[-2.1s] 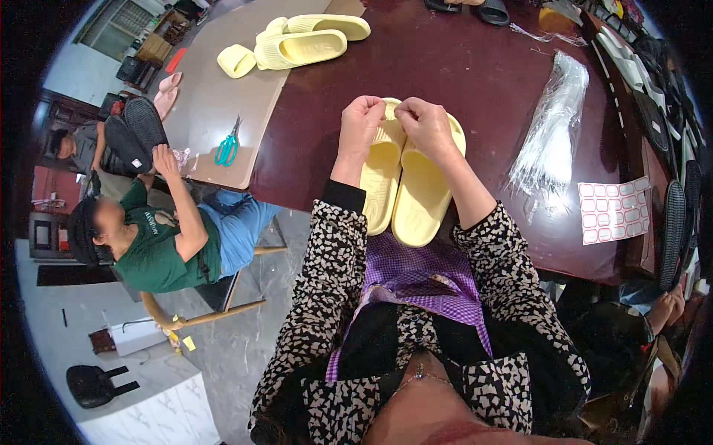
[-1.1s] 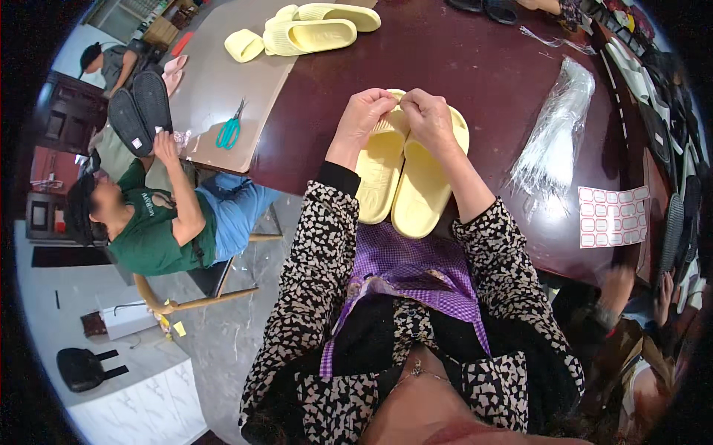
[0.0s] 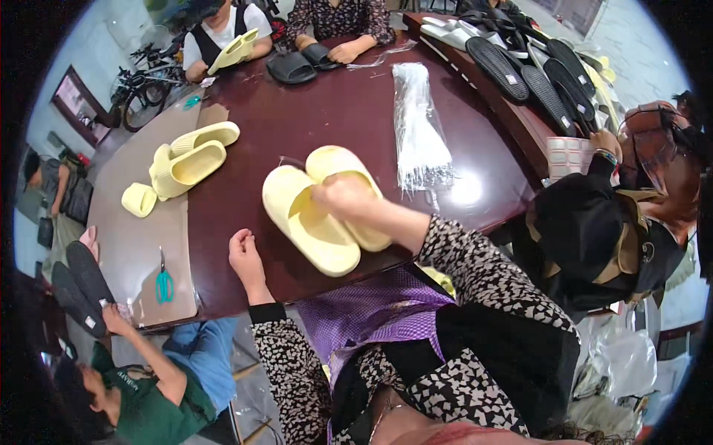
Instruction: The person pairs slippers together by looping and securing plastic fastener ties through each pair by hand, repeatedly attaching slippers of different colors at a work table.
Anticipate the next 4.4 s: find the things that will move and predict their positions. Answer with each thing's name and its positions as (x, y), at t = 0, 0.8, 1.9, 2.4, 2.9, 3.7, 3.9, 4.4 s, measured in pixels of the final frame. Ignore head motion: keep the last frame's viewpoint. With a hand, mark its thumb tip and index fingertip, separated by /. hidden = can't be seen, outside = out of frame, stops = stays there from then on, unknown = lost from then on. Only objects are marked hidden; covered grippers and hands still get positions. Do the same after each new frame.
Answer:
pair of yellow slippers: (329, 209) (524, 80) stops
clear plastic fastener tie: hidden hidden hidden hidden (409, 199) (385, 212) (369, 216) (269, 216)
left hand: (248, 235)/(247, 230) (246, 236)/(245, 231) (291, 229)/(291, 222) (379, 235)/(380, 228) (386, 230)/(387, 220) (376, 247)/(378, 244) (349, 241)/(353, 237) (299, 242)/(302, 239)
right hand: (323, 202)/(326, 197) (425, 158)/(421, 153) (415, 208)/(414, 204) (429, 199)/(427, 195) (421, 209)/(417, 204) (403, 232)/(399, 228) (411, 212)/(405, 204) (414, 209)/(410, 206)

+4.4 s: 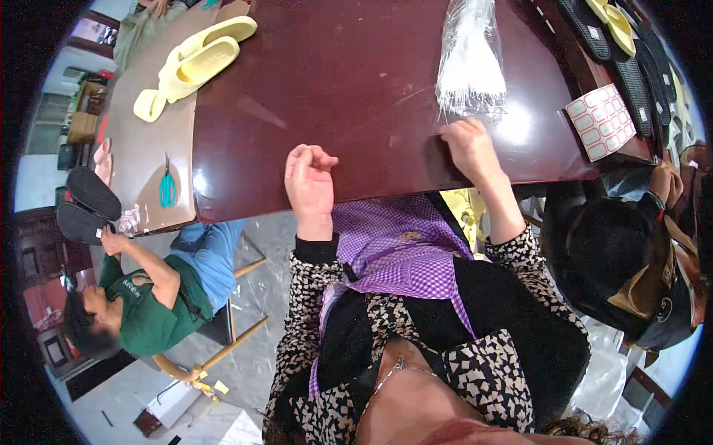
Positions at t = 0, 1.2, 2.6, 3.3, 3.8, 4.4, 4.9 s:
pair of yellow slippers: (206, 56) (206, 56) (206, 56) (206, 56) (206, 60) (288, 82) (261, 80)
clear plastic fastener tie: (273, 120) (210, 161) (269, 152) (281, 83) (295, 66) (389, 2) outside
left hand: (305, 151)/(308, 148) (246, 178)/(248, 175) (239, 194)/(238, 189) (217, 98)/(205, 92) (197, 94)/(194, 92) (296, 111)/(277, 109) (267, 71)/(256, 63)
right hand: (449, 136)/(446, 132) (518, 56)/(508, 45) (331, 107)/(326, 112) (342, 83)/(335, 90) (343, 82)/(337, 90) (402, 36)/(391, 38) (400, 37)/(390, 38)

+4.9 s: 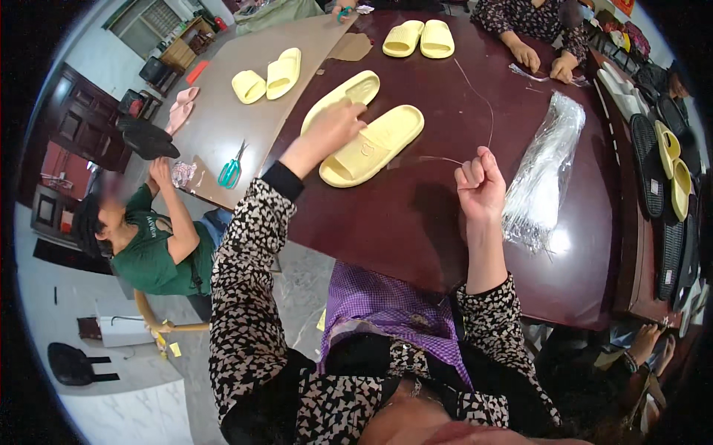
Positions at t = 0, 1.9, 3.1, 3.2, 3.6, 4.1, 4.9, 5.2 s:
pair of yellow slippers: (359, 131) (561, 133) (660, 229) stops
pair of black slippers: (147, 138) (147, 138) (315, 135) (312, 134) (355, 167) (396, 212) stops
clear plastic fastener tie: (488, 109) hidden (425, 141) (414, 134) (438, 253) (422, 216) (411, 154) (401, 223)
left hand: (367, 126)/(360, 112) (338, 207)/(341, 200) (297, 139)/(294, 127) (301, 136)/(299, 125) (347, 161)/(339, 155) (385, 204)/(383, 192) (410, 222)/(408, 224) (406, 230)/(406, 231)
right hand: (490, 152)/(482, 150) (562, 113)/(560, 114) (421, 169)/(411, 168) (419, 168)/(412, 164) (433, 165)/(427, 156) (436, 166)/(431, 152) (406, 191)/(400, 170) (399, 197)/(392, 175)

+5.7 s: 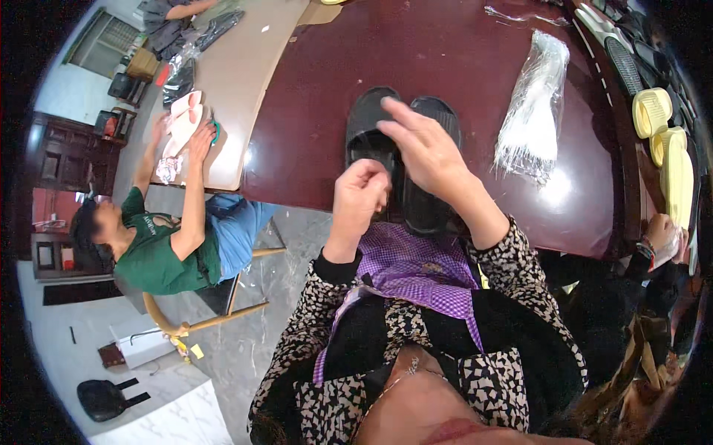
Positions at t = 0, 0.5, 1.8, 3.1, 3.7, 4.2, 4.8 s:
clear plastic fastener tie: (367, 166) (315, 166) (435, 198) (415, 176) (414, 161) (427, 151) (440, 81)
left hand: (384, 176)/(387, 178) (352, 176)/(357, 175) (364, 233)/(368, 232) (398, 187)/(405, 192) (384, 136)/(391, 142) (383, 139)/(388, 142) (383, 133)/(387, 135)
right hand: (406, 141)/(391, 124) (387, 188)/(381, 179) (443, 240)/(438, 235) (440, 169)/(431, 151) (443, 167)/(433, 148) (467, 165)/(458, 151) (437, 85)/(442, 86)

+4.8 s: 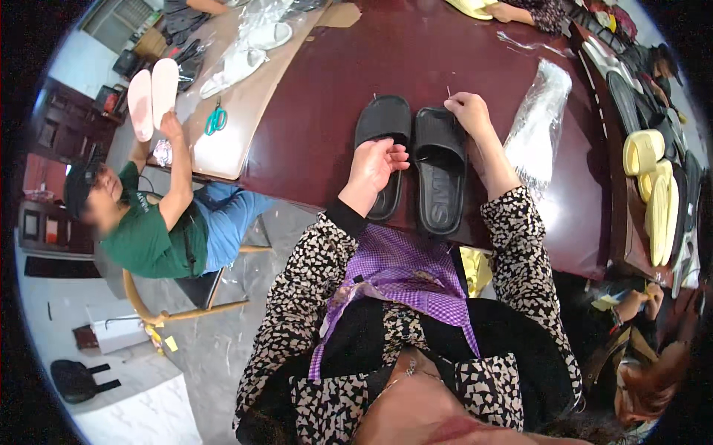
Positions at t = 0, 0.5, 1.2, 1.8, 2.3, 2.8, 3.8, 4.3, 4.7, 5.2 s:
pair of black slippers: (410, 164) (410, 164) (410, 164) (410, 164) (410, 164) (410, 164) (410, 164) (411, 161) (432, 151) (650, 159)
clear plastic fastener tie: (449, 96) (370, 99) (401, 94) (409, 95) (405, 101) (406, 104) (429, 100) (412, 98) (419, 79) hidden
left hand: (389, 140)/(393, 142) (391, 138)/(396, 137) (396, 107)/(395, 100) (399, 100)/(402, 102) (398, 99)/(400, 101) (400, 101)/(401, 103) (357, 101)/(358, 95) (346, 124)/(346, 120) stops
right hand: (445, 99)/(448, 101) (377, 102)/(378, 103) (406, 96)/(403, 98) (416, 100)/(410, 104) (410, 111)/(409, 119) (411, 112)/(411, 119) (449, 111)/(449, 103) (402, 152)/(424, 156) (438, 141)/(453, 144) (655, 99)/(652, 95)

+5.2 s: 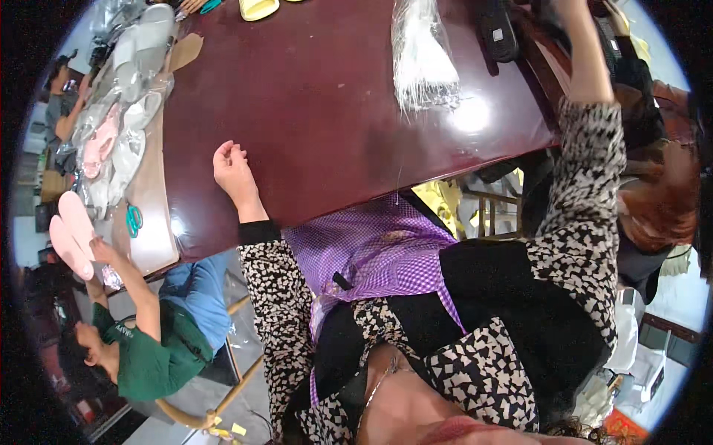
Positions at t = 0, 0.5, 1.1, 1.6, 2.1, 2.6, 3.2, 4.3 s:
clear plastic fastener tie: hidden hidden (385, 139) (346, 124) (265, 172) (192, 231) (320, 193) (331, 77)
left hand: (234, 147)/(233, 142) (287, 160)/(283, 154) (381, 145)/(381, 142) (369, 137)/(369, 142) (279, 224)/(277, 223) (197, 289)/(197, 287) (308, 220)/(312, 218) (204, 359)/(180, 344)
right hand: outside (425, 152)/(416, 146) (392, 138)/(387, 135) (400, 104)/(391, 88) (405, 99)/(396, 83) (372, 129)/(358, 119) (291, 142)/(277, 144) (329, 86)/(320, 88)

